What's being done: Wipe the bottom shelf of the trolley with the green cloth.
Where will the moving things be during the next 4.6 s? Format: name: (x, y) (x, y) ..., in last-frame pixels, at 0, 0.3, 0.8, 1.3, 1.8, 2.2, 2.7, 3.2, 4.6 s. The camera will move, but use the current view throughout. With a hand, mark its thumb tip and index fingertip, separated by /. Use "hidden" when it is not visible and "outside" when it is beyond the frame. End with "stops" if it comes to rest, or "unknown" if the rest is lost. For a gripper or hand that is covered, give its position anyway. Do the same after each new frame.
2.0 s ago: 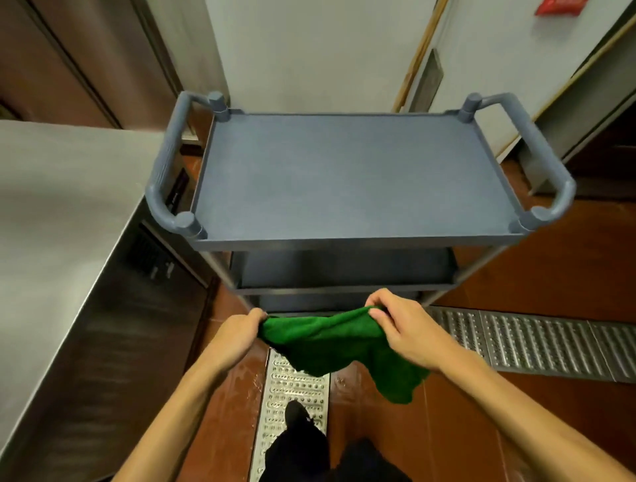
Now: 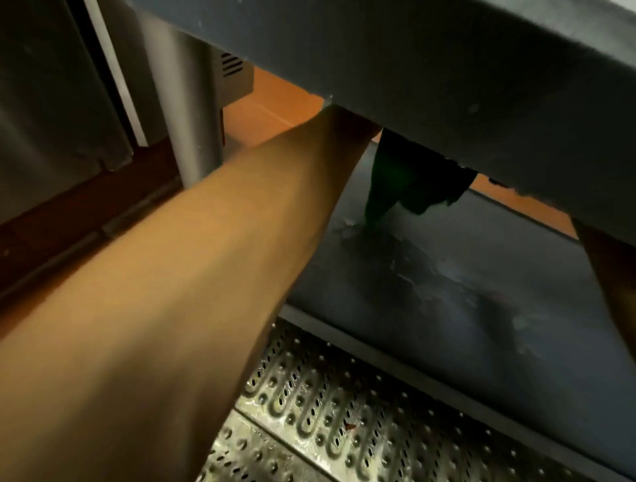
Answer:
green cloth: hidden (380, 173) (362, 191) (362, 194) (346, 235) (341, 267) (335, 251) (331, 202) (316, 259)

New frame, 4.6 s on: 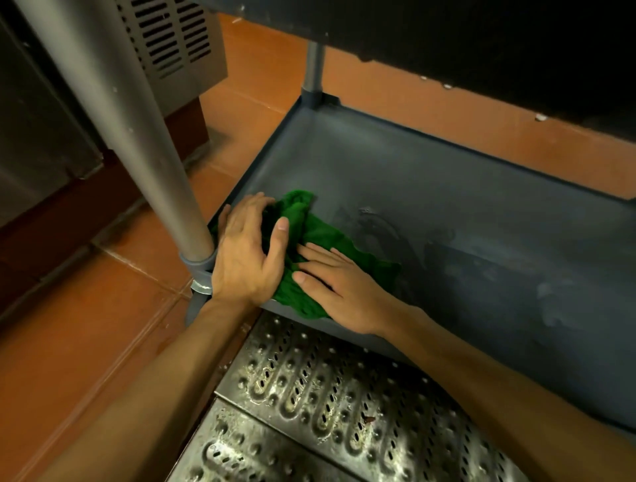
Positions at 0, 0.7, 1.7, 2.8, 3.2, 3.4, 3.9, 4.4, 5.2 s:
green cloth: (310, 248) (375, 263) (467, 280) (364, 211) (300, 199) (304, 217) (317, 272) (413, 284) outside
left hand: (281, 215)/(273, 201) (283, 217)/(271, 207) (307, 239)/(286, 214) (309, 229)/(284, 199) (291, 221)/(277, 199) unknown
right hand: (298, 273)/(287, 259) (431, 299)/(416, 260) (488, 290)/(508, 269) (353, 192)/(363, 176) (263, 207)/(262, 188) unknown

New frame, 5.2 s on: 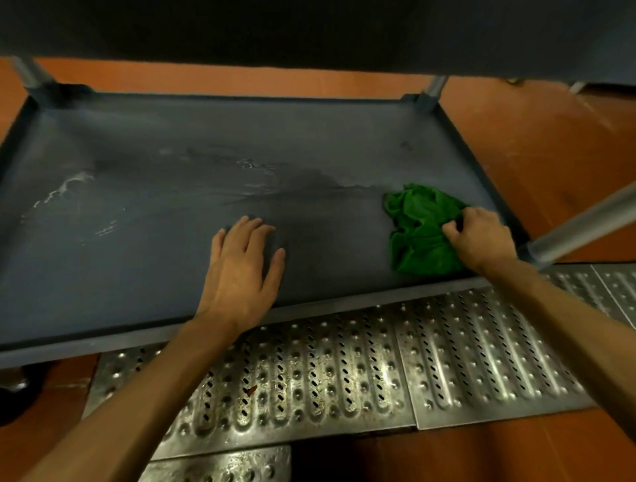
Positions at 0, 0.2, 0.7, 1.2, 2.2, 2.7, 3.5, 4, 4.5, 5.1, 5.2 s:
green cloth: (425, 231) (449, 228) (451, 211) (417, 187) (219, 144) (62, 176) (103, 225) (239, 199) (286, 193) (345, 188) (360, 186)
left hand: (278, 250)/(269, 231) (277, 252)/(269, 233) (283, 264)/(261, 220) (260, 246)/(232, 205) (65, 240)/(54, 218) (50, 241)/(29, 214) (90, 248)/(70, 229) (109, 250)/(90, 235) (134, 247)/(110, 227) (263, 262)/(252, 227) (265, 256)/(254, 220)
right hand: (449, 221)/(465, 233) (476, 221)/(489, 232) (443, 232)/(473, 206) (401, 197)/(425, 183) (186, 160)/(211, 144) (72, 204)/(65, 185) (132, 272)/(118, 242) (261, 221)/(257, 194) (288, 224)/(299, 178) (367, 216)/(369, 189) (380, 213)/(384, 188)

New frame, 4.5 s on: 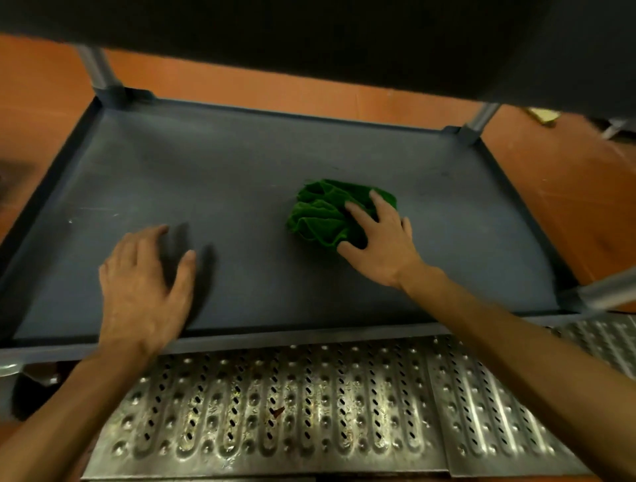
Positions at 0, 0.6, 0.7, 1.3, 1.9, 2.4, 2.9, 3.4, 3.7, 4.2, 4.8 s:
green cloth: (336, 213) (390, 213) (405, 212) (408, 219) (452, 193) (387, 178) (300, 171) (170, 180) (104, 192) (39, 243) (209, 285)
left hand: (192, 252)/(166, 230) (313, 280)/(303, 244) (316, 275)/(306, 237) (412, 283)/(381, 246) (403, 284)/(384, 246) (386, 280)/(372, 243) (171, 260)/(146, 250) (159, 255)/(134, 240) (139, 249)/(94, 226) (135, 252)/(77, 217) (132, 253)/(100, 227)
right hand: (337, 244)/(349, 199) (412, 243)/(414, 216) (425, 241)/(429, 216) (436, 252)/(441, 203) (483, 199)/(504, 180) (406, 168)/(412, 149) (317, 158)/(312, 135) (127, 159)/(156, 137) (56, 170)/(73, 154) (105, 233)/(96, 240) (235, 311)/(216, 299)

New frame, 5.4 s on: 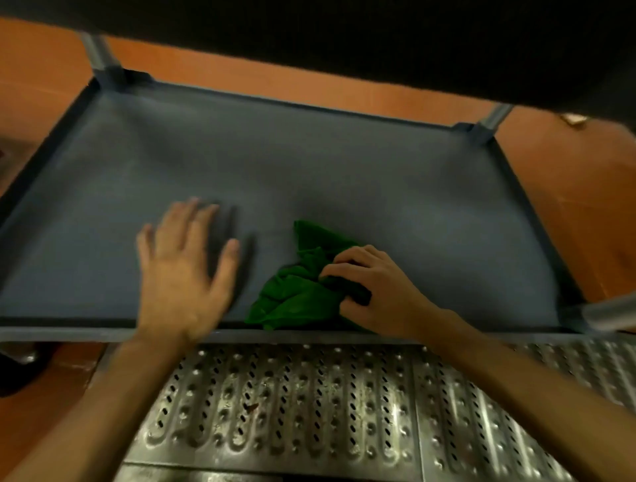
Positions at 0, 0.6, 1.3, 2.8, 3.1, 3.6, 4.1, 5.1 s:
green cloth: (306, 280) (359, 288) (497, 258) (235, 192) (182, 173) (148, 141) (72, 169) (164, 249)
left hand: (229, 243)/(211, 212) (308, 261)/(291, 236) (313, 269)/(298, 242) (78, 245)/(51, 219) (81, 244)/(42, 212) (85, 243)/(23, 200) (63, 238)/(8, 202) (48, 239)/(16, 213)
right hand: (340, 299)/(322, 274) (400, 299)/(391, 267) (515, 262)/(530, 243) (218, 189)/(237, 175) (166, 166)/(187, 158) (136, 126)/(151, 113) (56, 167)/(68, 149) (176, 256)/(185, 227)

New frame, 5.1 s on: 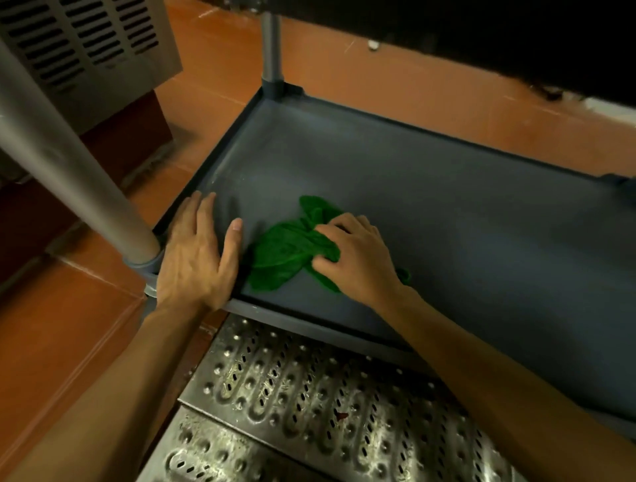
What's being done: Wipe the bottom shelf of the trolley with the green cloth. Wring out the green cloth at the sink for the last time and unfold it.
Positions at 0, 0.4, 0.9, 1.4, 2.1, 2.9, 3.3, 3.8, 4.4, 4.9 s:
green cloth: (303, 246) (345, 243) (308, 171) (267, 154) (244, 213) (216, 354) hidden hidden hidden hidden
left hand: (236, 221)/(210, 193) (241, 223)/(212, 196) (243, 225)/(215, 197) (249, 224)/(215, 189) (238, 221)/(225, 198) (120, 229)/(182, 262) unknown
right hand: (315, 256)/(321, 230) (355, 244)/(367, 223) (306, 166)/(319, 150) (260, 140)/(259, 130) (209, 223)/(218, 237) (199, 301)/(184, 292) unknown

